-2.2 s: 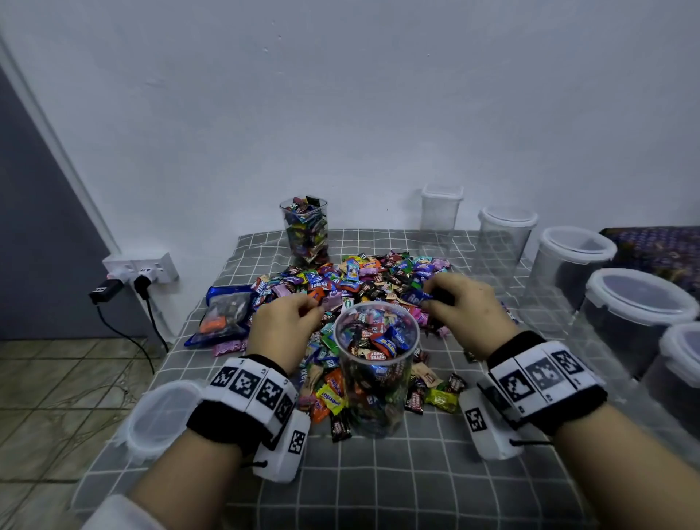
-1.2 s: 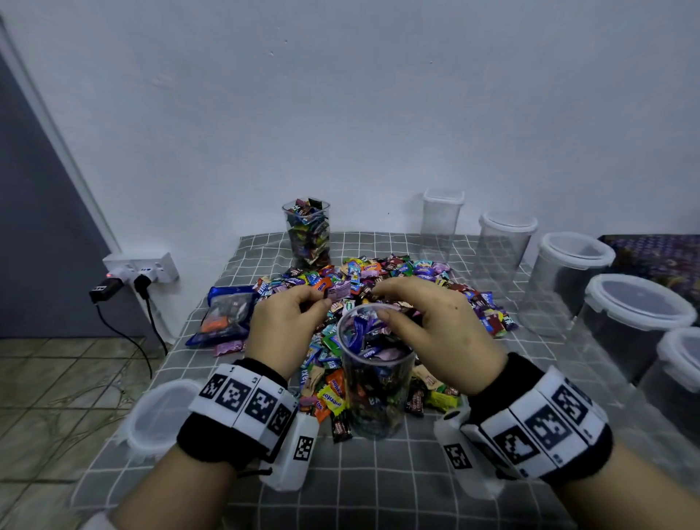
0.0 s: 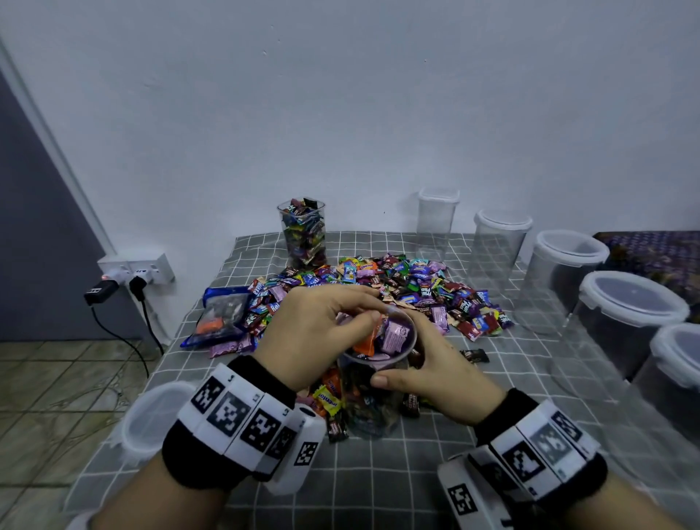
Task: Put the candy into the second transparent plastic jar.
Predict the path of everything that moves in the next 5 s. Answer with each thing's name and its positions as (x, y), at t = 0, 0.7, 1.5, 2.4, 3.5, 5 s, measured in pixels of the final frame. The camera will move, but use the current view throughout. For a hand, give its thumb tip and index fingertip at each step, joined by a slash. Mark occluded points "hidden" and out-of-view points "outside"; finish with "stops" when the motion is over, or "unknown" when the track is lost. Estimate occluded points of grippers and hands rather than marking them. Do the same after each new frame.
handful of dark and pink candies: hidden hidden hidden hidden (374, 288) (384, 337)
handful of orange and mixed candies: hidden hidden hidden (325, 347) (322, 332) (332, 274)
left hand: (380, 312)/(390, 302) (355, 293)/(371, 282) (331, 402)/(339, 342) (332, 350)/(318, 361) (331, 331)/(333, 325) (338, 280)/(339, 259)
right hand: (371, 383)/(379, 309) (388, 410)/(376, 310) (404, 404)/(388, 350) (401, 363)/(385, 348) (376, 292)/(361, 270) (364, 386)/(377, 316)

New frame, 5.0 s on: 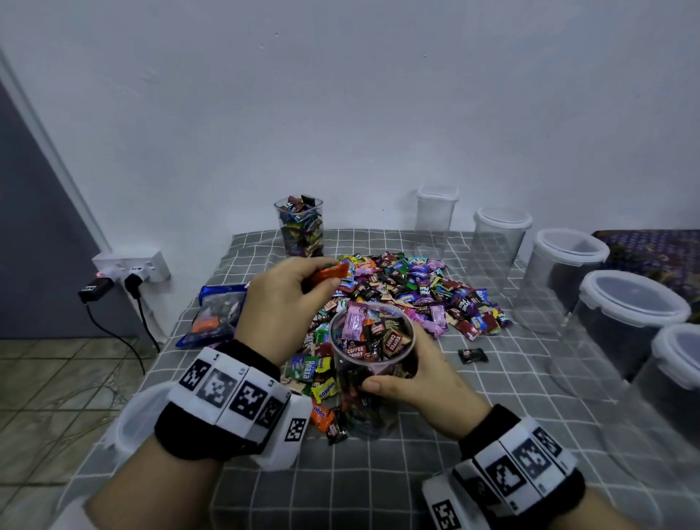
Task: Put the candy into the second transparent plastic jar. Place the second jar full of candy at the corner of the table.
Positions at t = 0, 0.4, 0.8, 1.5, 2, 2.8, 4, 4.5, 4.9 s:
round clear plastic jar: (371, 368) (375, 372) (374, 369) (374, 380) (375, 381) (368, 366) (353, 200) (358, 217) (355, 220)
handful of orange and mixed candies: (329, 273) (377, 314) (392, 337) (392, 337) (392, 337) (375, 336) (352, 176) (356, 198) (355, 200)
left hand: (336, 279)/(337, 257) (393, 321)/(399, 291) (367, 290)/(374, 278) (419, 326)/(412, 330) (402, 341)/(399, 342) (396, 388)/(349, 296) (372, 191)/(332, 171) (380, 204)/(343, 191) (366, 211)/(335, 193)
right hand: (362, 387)/(375, 316) (360, 382)/(377, 312) (360, 385)/(376, 310) (359, 383)/(377, 315) (359, 383)/(377, 313) (396, 432)/(409, 375) (385, 409)/(414, 363) (384, 414)/(412, 382) (384, 418)/(413, 385)

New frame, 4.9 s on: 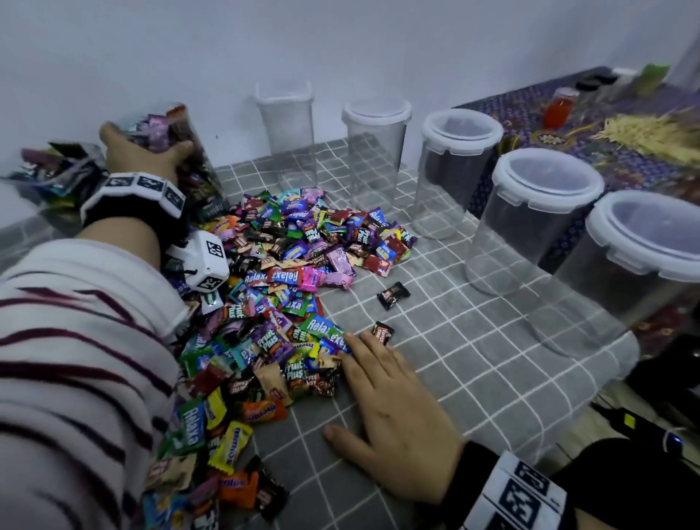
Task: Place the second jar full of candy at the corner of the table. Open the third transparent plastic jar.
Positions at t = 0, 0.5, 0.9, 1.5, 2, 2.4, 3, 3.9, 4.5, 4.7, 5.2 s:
square clear plastic jar: (290, 137) (290, 137) (290, 137) (298, 136) (293, 137) (282, 137) (264, 73) (297, 496) (278, 487) (292, 465) (287, 450)
square white clip lid: (283, 91) (283, 91) (283, 91) (291, 94) (282, 94) (273, 94) outside (249, 365) (245, 393) (263, 367) (264, 369)
left hand: (187, 143)/(119, 125) (197, 146)/(120, 114) (259, 98)/(192, 51) (291, 113)/(276, 90) (286, 120)/(270, 94) (274, 117)/(260, 98) (246, 26)/outside (209, 450)/(167, 373) (221, 453)/(177, 390) (219, 444)/(212, 377) (183, 394)/(198, 420)
right hand: (324, 432)/(341, 362) (322, 431)/(342, 360) (323, 433)/(342, 363) (321, 430)/(340, 365) (318, 430)/(338, 367) (321, 430)/(339, 371) (327, 429)/(343, 369) (332, 446)/(335, 348) (345, 399)/(336, 326) (294, 306)/(300, 255) (245, 334)/(272, 331)

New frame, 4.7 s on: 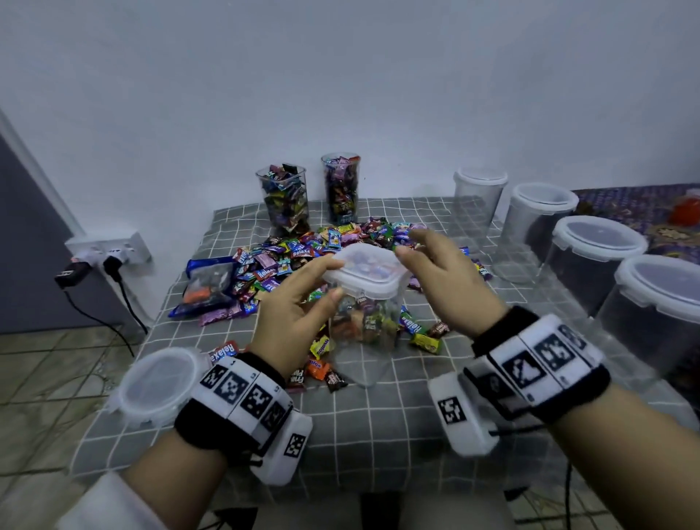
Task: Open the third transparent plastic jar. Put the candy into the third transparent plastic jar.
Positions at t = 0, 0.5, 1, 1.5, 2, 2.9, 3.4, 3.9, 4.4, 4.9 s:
square white clip lid: (367, 268) (366, 273) (355, 273) (356, 281) (364, 277) (366, 274) (248, 234) (181, 362) (169, 359) (169, 359)
left hand: (340, 289)/(346, 263) (336, 260)/(329, 288) (329, 263)/(328, 276) (332, 273)/(321, 303) (331, 263)/(326, 290) (378, 320)/(369, 223) (271, 274)/(248, 194) (201, 389)/(167, 333) (319, 338)/(276, 311) (305, 306)/(260, 294)
right hand: (391, 245)/(399, 234) (360, 260)/(373, 269) (344, 261)/(362, 253) (346, 264)/(366, 273) (357, 264)/(382, 277) (372, 336)/(361, 271) (369, 334)/(367, 280) (371, 334)/(372, 281) stops

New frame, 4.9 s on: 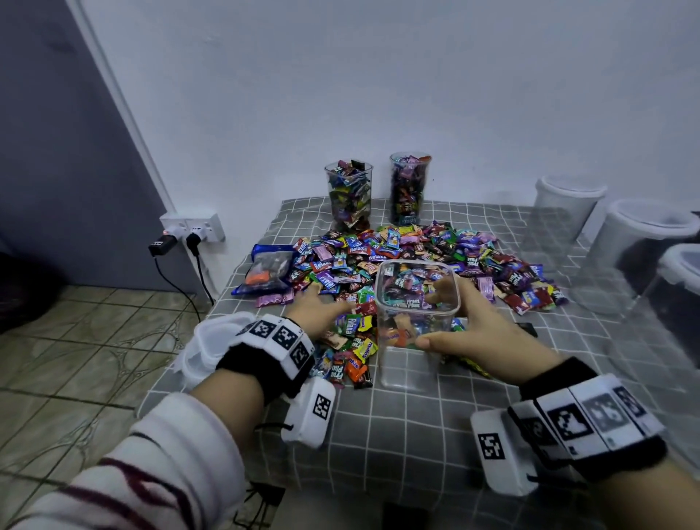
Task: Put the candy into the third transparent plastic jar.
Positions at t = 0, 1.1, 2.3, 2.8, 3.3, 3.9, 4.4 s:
handful of tan and dark candies: hidden hidden hidden hidden hidden (440, 274) (460, 267)
handful of green and blue candies: hidden hidden hidden hidden hidden (355, 271) (354, 254)
left hand: (354, 303)/(313, 285) (314, 332)/(300, 321) (333, 350)/(339, 302) (345, 260)/(332, 246) (371, 282)/(356, 244) (359, 275)/(363, 265) (358, 257)/(360, 254)
right hand: (415, 344)/(426, 291) (417, 342)/(423, 284) (450, 343)/(449, 300) (480, 270)/(506, 251) (420, 282)/(440, 247) (436, 284)/(433, 279) (459, 271)/(452, 276)

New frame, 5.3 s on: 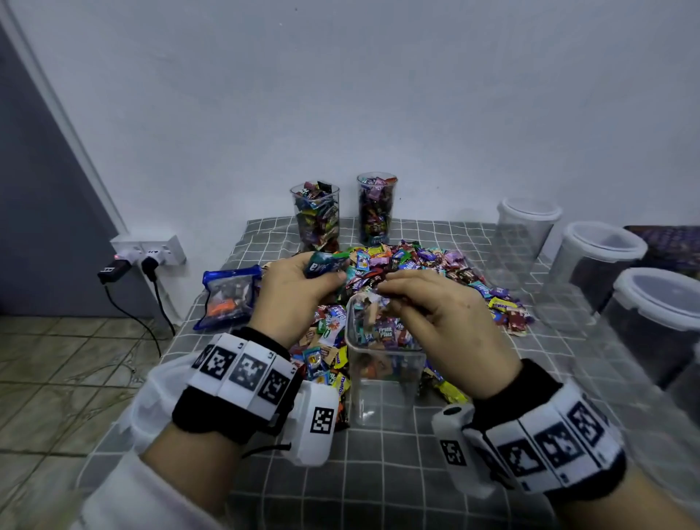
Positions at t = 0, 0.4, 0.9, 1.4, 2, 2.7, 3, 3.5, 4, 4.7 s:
handful of tan and dark candies: (380, 306) (381, 406) (381, 406) hidden hidden hidden hidden hidden hidden hidden
handful of green and blue candies: (325, 263) (334, 262) (377, 283) (381, 400) stops
handful of dark wrapped candies: hidden hidden hidden hidden hidden hidden hidden hidden (431, 337) (454, 270)
left hand: (344, 276)/(349, 263) (355, 274)/(360, 260) (395, 297)/(406, 279) (404, 314)/(417, 287) (340, 269)/(352, 263) (337, 403)/(331, 319) (337, 398)/(347, 320) (331, 336)/(325, 348) (335, 328)/(335, 339) (341, 320)/(342, 315)
right hand: (392, 302)/(373, 289) (371, 328)/(372, 285) (375, 370)/(396, 295) (379, 369)/(396, 301) (385, 374)/(404, 289) (416, 383)/(418, 301) (407, 392)/(397, 320) (418, 345)/(413, 345) (419, 325)/(415, 329) (441, 271)/(428, 263)

